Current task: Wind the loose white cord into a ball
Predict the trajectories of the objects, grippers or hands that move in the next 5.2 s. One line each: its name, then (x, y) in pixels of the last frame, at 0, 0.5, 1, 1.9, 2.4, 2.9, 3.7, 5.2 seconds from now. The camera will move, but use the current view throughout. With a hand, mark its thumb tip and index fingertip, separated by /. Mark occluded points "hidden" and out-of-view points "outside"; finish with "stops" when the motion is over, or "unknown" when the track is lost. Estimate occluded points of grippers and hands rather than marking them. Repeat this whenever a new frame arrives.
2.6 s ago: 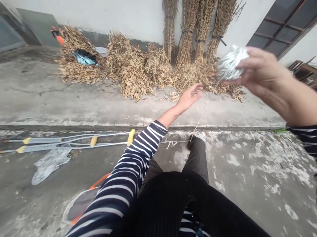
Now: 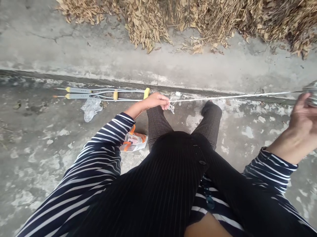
ball of white cord: hidden hidden (316, 79) (231, 105) (212, 122) (208, 124) (233, 100) (233, 104)
left hand: (170, 105)/(169, 107) (172, 98)/(172, 101) (174, 96)/(177, 90) (201, 94)/(200, 100) (195, 88)/(196, 93) (199, 121)/(202, 118) (189, 125)/(188, 128) (204, 111)/(205, 114)

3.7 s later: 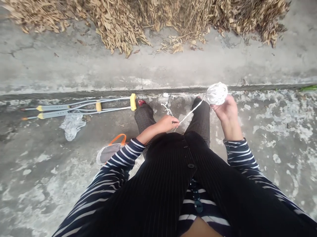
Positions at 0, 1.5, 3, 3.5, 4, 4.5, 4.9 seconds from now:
ball of white cord: (216, 94) (216, 98) (213, 89) (209, 90) (197, 100) (203, 89) (203, 83)
left hand: (179, 125)/(179, 128) (191, 109)/(193, 112) (193, 110)/(192, 111) (189, 115)/(187, 117) (196, 124)/(192, 127) (191, 117)/(189, 123) (185, 90)/(188, 81)
right hand: (220, 96)/(218, 86) (222, 99)/(220, 86) (218, 90)/(214, 86) (213, 92)/(211, 84) (199, 111)/(202, 89) (202, 102)/(206, 79) (198, 91)/(208, 68)

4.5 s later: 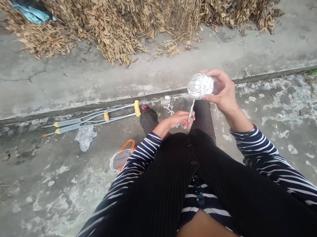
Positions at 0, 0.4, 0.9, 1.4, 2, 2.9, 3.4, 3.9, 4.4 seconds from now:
ball of white cord: (201, 86) (200, 81) (197, 82) (206, 71) (207, 67) (190, 106) (196, 115) (206, 112) (212, 126)
left hand: (193, 115)/(192, 122) (185, 90)/(186, 81) (196, 92)/(198, 91) (195, 93)/(193, 97) (192, 100)/(190, 106) (186, 103)/(184, 108) (180, 114)/(178, 118) (176, 109)/(177, 107) (160, 59)/(162, 64)
right hand: (201, 99)/(203, 76) (196, 89)/(203, 66) (198, 88)/(203, 70) (204, 73)/(211, 60) (200, 78)/(209, 57) (192, 111)/(185, 103) (196, 118)/(193, 111) (209, 111)/(204, 105) (222, 126)/(208, 114)

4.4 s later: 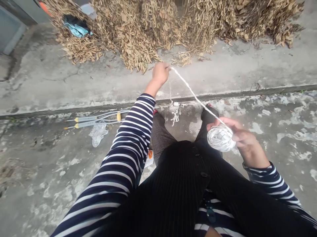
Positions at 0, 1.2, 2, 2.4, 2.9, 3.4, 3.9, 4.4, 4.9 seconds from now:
ball of white cord: (221, 138) (214, 112) (210, 115) (213, 111) (204, 120) (205, 117) (204, 123) (217, 125) (204, 128)
left hand: (174, 69)/(175, 73) (196, 104)/(194, 108) (195, 108)/(193, 110) (192, 115)/(189, 121) (185, 93)/(187, 95) (179, 111)/(175, 115) (195, 116)/(192, 118) (199, 127)/(200, 124) (189, 105)/(190, 109)
right hand: (232, 139)/(217, 125) (220, 108)/(210, 104) (216, 114)/(202, 104) (219, 109)/(204, 104) (208, 121)/(197, 112) (206, 119)/(198, 111) (211, 121)/(197, 114) (221, 120)/(205, 117) (208, 127)/(195, 121)

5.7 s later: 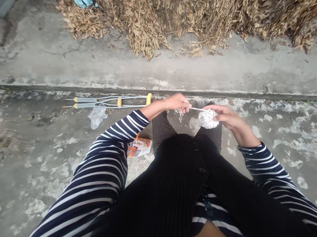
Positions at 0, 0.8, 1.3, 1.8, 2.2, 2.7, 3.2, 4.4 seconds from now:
ball of white cord: (208, 118) (211, 123) (205, 121) (205, 121) (205, 121) (228, 113) (246, 104) (215, 100)
left hand: (193, 108)/(188, 111) (191, 106)/(188, 111) (192, 113)/(188, 115) (196, 114)/(196, 116) (194, 113)/(194, 114) (204, 111)/(202, 113) (206, 106)/(203, 111) (201, 119)/(203, 125)
right hand: (211, 119)/(202, 110) (214, 124)/(205, 115) (209, 127)/(203, 111) (208, 130)/(203, 113) (211, 132)/(205, 112) (237, 123)/(229, 99) (250, 116)/(249, 88) (208, 108)/(216, 96)

